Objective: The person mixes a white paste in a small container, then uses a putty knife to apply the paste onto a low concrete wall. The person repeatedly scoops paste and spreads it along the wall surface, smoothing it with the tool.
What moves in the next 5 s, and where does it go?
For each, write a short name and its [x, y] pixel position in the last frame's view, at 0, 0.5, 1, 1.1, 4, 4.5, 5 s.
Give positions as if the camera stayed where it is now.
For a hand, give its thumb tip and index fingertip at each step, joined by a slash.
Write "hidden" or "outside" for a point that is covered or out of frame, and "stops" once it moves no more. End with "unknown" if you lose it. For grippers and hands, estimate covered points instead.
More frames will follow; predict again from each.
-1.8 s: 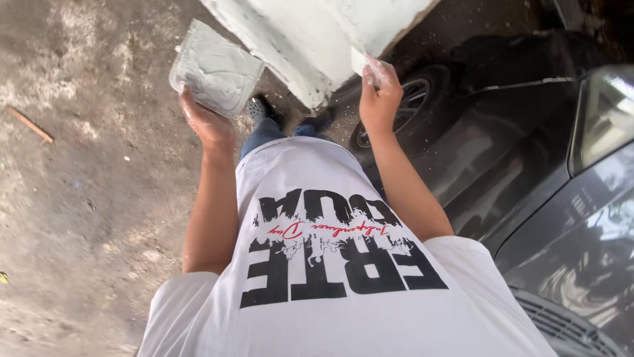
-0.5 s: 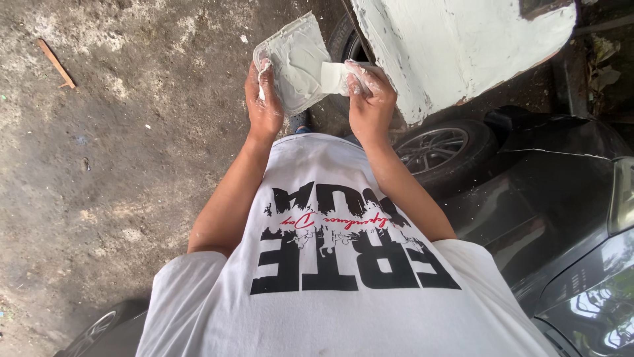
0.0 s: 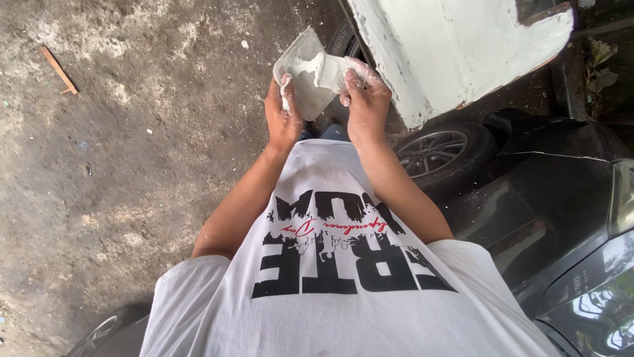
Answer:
square plastic putty tray: [305, 73] [329, 47] outside outside outside outside outside
small flat putty scraper: [335, 73] [360, 45] outside outside hidden outside outside
left hand: [289, 82]/[292, 68] [300, 47]/[306, 39] outside outside outside outside outside
right hand: [345, 73]/[343, 61] [376, 42]/[374, 33] outside outside unknown

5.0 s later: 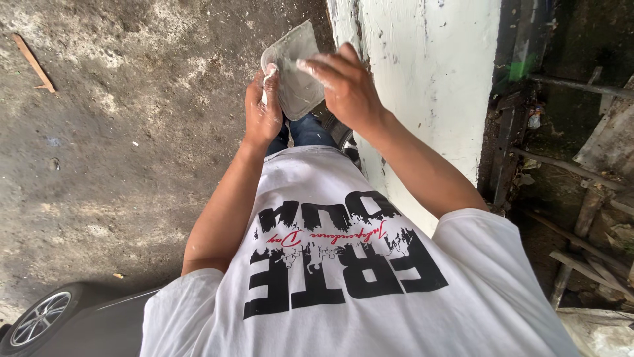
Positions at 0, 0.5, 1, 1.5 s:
small flat putty scraper: [309, 67] [338, 66] [383, 3] [365, 56]
left hand: [272, 74]/[284, 71] [289, 70]/[293, 66] [272, 72]/[277, 69] [260, 76]/[267, 68]
right hand: [322, 68]/[302, 64] [341, 69]/[334, 55] [385, 16]/outside [380, 60]/[364, 47]

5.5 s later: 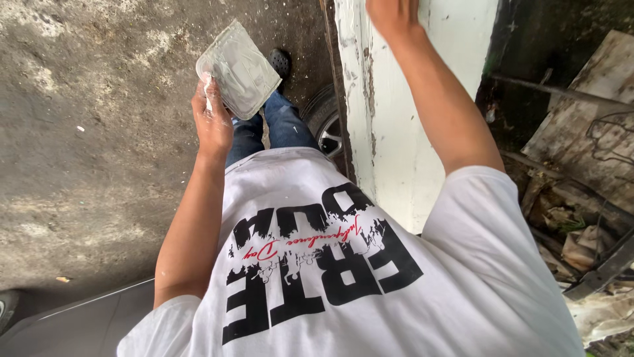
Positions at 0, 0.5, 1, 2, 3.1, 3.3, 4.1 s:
square plastic putty tray: [239, 70] [249, 58] [250, 67] [287, 69] [365, 133] [359, 128] [337, 103]
small flat putty scraper: hidden hidden hidden hidden [374, 131] [369, 134] [344, 119]
left hand: [210, 81]/[216, 68] [220, 69]/[228, 59] [220, 78]/[224, 67] [255, 75]/[264, 66] [360, 151]/[358, 132] [357, 146]/[353, 127] [321, 126]/[323, 119]

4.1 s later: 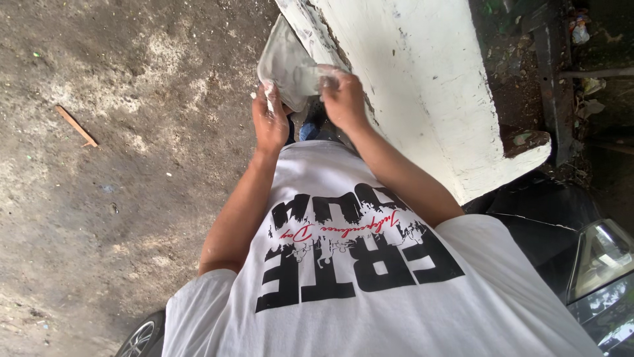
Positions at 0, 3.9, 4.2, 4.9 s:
square plastic putty tray: [286, 63] [234, 57] [238, 62] [260, 79]
small flat putty scraper: [311, 80] hidden hidden [330, 23]
left hand: [274, 90]/[283, 86] [211, 78]/[226, 70] [215, 83]/[231, 77] [233, 101]/[248, 88]

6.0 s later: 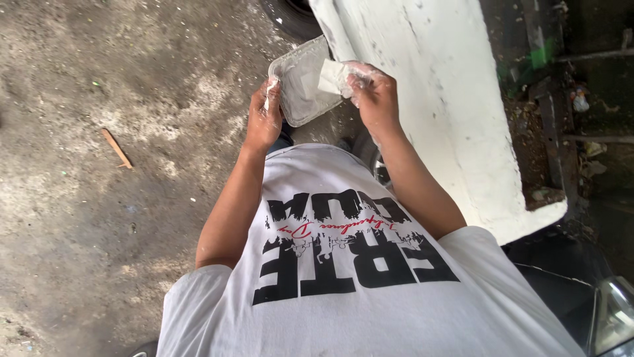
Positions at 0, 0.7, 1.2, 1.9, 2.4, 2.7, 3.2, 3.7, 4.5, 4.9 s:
square plastic putty tray: [304, 82] [245, 46] [253, 39] [263, 35] [254, 33] [258, 27] [295, 59] [305, 84] [306, 140] [299, 137]
small flat putty scraper: [336, 77] [265, 25] [299, 36] [310, 39] [317, 39] [314, 44] [332, 44] [423, 126] [376, 86] [381, 74]
left hand: [274, 86]/[279, 79] [197, 21]/[222, 21] [204, 20]/[226, 16] [212, 19]/[232, 13] [205, 26]/[225, 18] [228, 50]/[238, 29] [273, 85]/[282, 60] [277, 94]/[278, 85] [283, 152]/[287, 138] [276, 150]/[283, 136]
right hand: [350, 79]/[345, 68] [283, 46]/[266, 38] [320, 49]/[300, 33] [322, 40]/[319, 29] [331, 42]/[328, 33] [331, 48]/[329, 41] [347, 51]/[344, 42] [414, 120]/[419, 115] [383, 106]/[375, 93] [391, 98]/[377, 82]

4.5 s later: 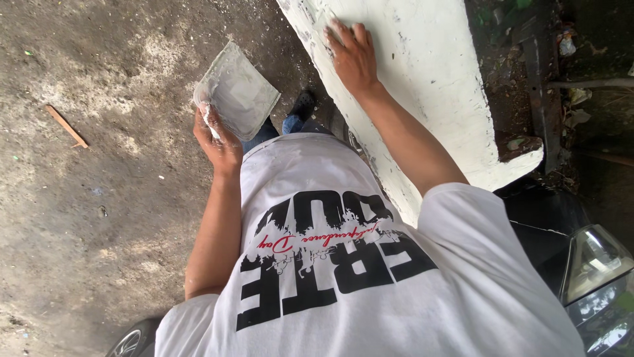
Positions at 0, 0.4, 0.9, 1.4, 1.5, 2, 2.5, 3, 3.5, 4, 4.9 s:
square plastic putty tray: [237, 91] [225, 87] [222, 85] [219, 56] [216, 35] outside outside outside outside outside outside
small flat putty scraper: [328, 24] [331, 7] [341, 67] outside outside outside outside outside outside outside outside
left hand: [206, 106]/[215, 91] [194, 104]/[207, 88] [189, 102]/[203, 84] [182, 76]/[189, 58] [174, 50]/[183, 35] outside outside outside outside outside outside
right hand: [339, 49]/[327, 33] [346, 38]/[327, 18] [353, 77]/[337, 64] outside outside outside outside outside outside outside outside

